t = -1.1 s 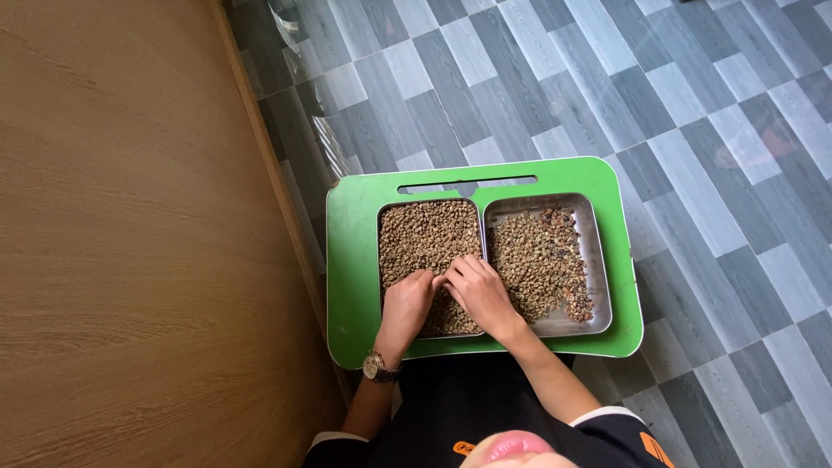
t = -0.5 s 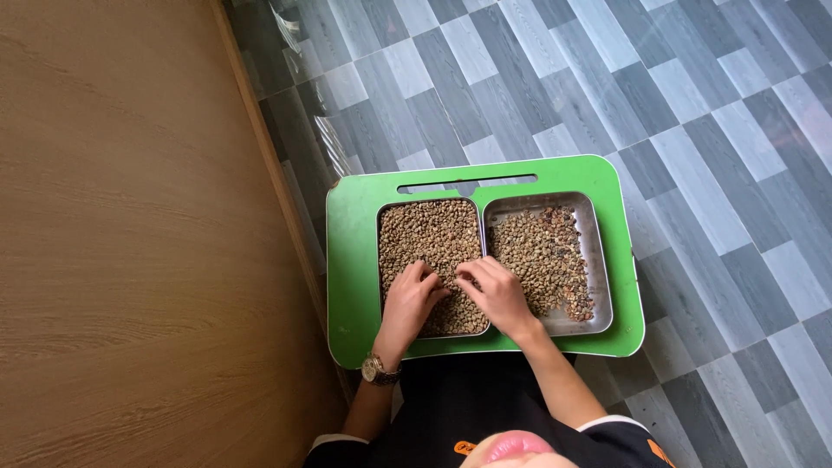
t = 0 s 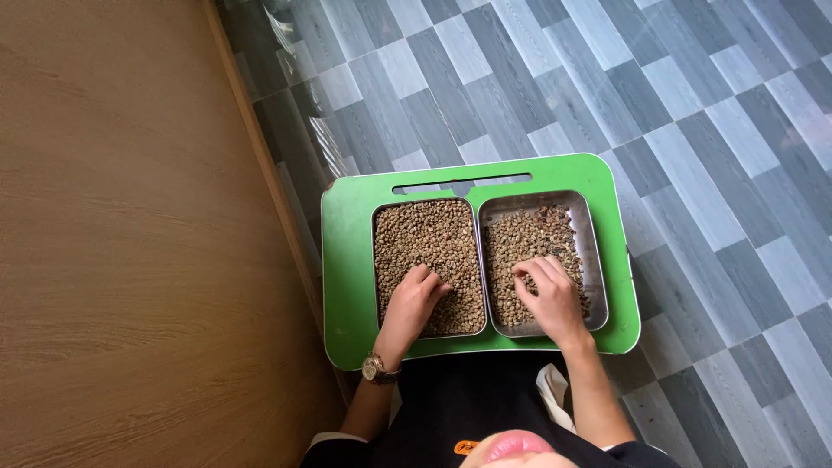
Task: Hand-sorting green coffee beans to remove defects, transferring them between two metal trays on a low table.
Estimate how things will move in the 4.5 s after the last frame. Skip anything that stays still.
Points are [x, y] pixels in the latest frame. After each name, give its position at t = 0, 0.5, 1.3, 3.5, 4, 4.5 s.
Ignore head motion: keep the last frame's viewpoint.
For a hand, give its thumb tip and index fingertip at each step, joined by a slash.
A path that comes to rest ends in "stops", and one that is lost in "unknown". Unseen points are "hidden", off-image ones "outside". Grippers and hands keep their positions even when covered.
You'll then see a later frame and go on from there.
green coffee bean: hidden [451, 289] [513, 287] hidden hidden hidden
left hand: [451, 285]/[435, 297] [455, 289]/[439, 302] [457, 287]/[464, 276] [175, 339]/[199, 355] unknown
right hand: [515, 277]/[513, 272] [451, 296]/[451, 289] [512, 289]/[519, 285] [442, 293]/[439, 271] [437, 283]/[436, 280] [443, 291]/[445, 274]

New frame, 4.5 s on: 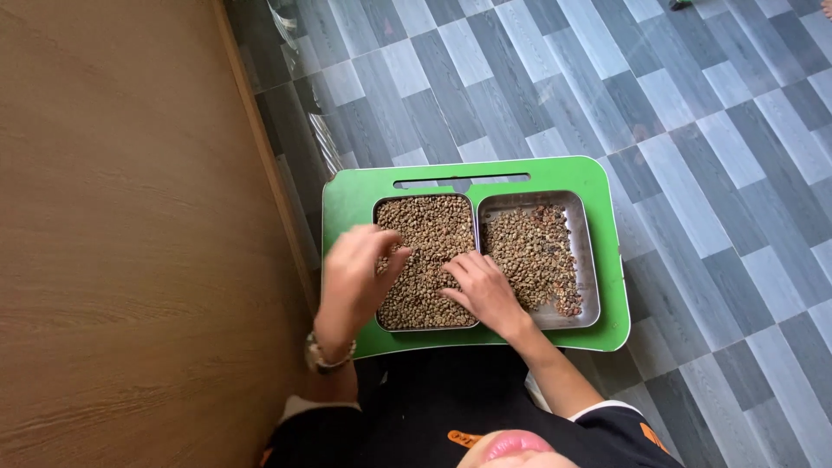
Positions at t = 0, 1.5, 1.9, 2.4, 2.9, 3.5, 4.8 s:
green coffee bean: hidden [443, 283] [474, 271] [520, 278] hidden hidden hidden
left hand: [404, 252]/[401, 247] [435, 282]/[429, 280] [437, 280]/[431, 280] [439, 279]/[433, 280] [439, 281]/[433, 281] [448, 285]/[445, 281] [456, 295]/[447, 295]
right hand: [442, 287]/[444, 270] [445, 287]/[448, 286] [474, 273]/[476, 274] [521, 283]/[531, 285] [519, 274]/[536, 282] [442, 284]/[450, 283] [451, 294]/[455, 296]

